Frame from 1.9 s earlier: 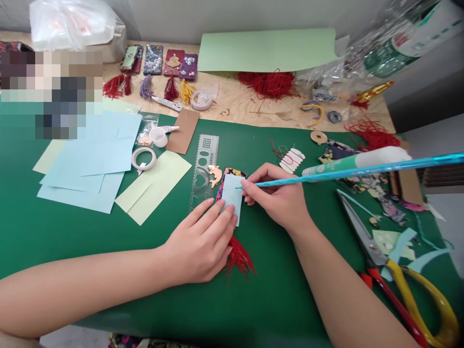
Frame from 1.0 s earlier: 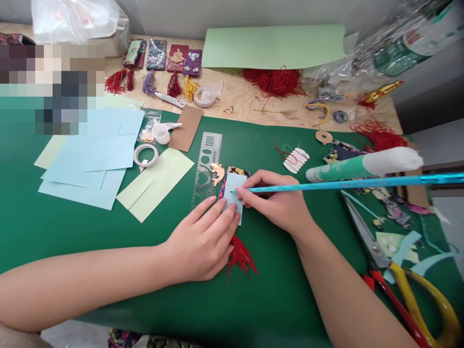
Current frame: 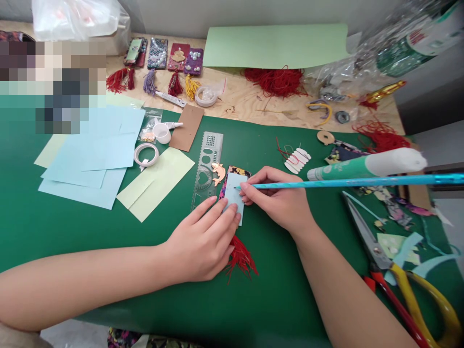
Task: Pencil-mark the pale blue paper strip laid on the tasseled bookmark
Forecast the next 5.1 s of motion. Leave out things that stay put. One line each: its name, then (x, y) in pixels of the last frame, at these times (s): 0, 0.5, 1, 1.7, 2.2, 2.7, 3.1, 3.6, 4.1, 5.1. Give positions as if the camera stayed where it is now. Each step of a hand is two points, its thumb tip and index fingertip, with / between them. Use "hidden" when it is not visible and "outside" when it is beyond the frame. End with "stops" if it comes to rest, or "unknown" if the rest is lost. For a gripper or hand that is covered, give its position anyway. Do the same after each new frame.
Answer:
right hand: (237, 183)/(248, 190) (239, 182)/(249, 189) (243, 177)/(254, 184) (243, 180)/(258, 186) (238, 186)/(253, 189) (235, 182)/(249, 188) (236, 182)/(249, 187) (235, 183)/(249, 188) (234, 185)/(248, 190) (234, 185)/(247, 191)

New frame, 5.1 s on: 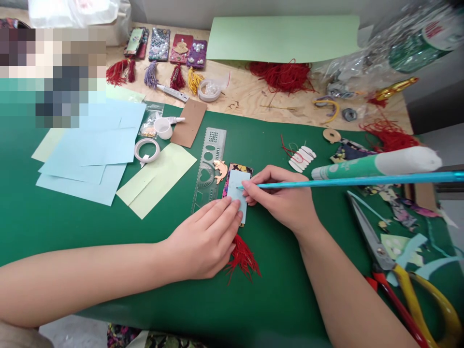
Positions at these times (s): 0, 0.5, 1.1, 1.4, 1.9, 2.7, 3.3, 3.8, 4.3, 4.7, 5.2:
long blue pencil: (341, 182) (337, 182) (336, 183) (336, 184) (334, 186) stops

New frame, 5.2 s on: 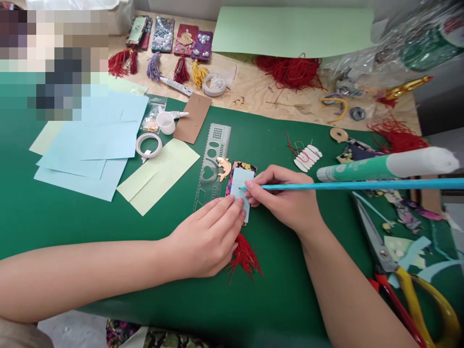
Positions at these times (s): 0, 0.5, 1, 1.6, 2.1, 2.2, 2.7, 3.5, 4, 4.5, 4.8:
long blue pencil: (341, 186) (340, 185) (341, 184) (340, 182) (340, 181) (340, 181) (340, 181) (341, 183) (337, 195) (340, 191) (341, 189)
left hand: (239, 241)/(246, 212) (238, 241)/(242, 213) (239, 241)/(244, 210) (238, 242)/(243, 210) (238, 241)/(243, 210) (238, 241)/(243, 210) (237, 241)/(243, 210) (238, 240)/(239, 213) (241, 244)/(240, 207) stops

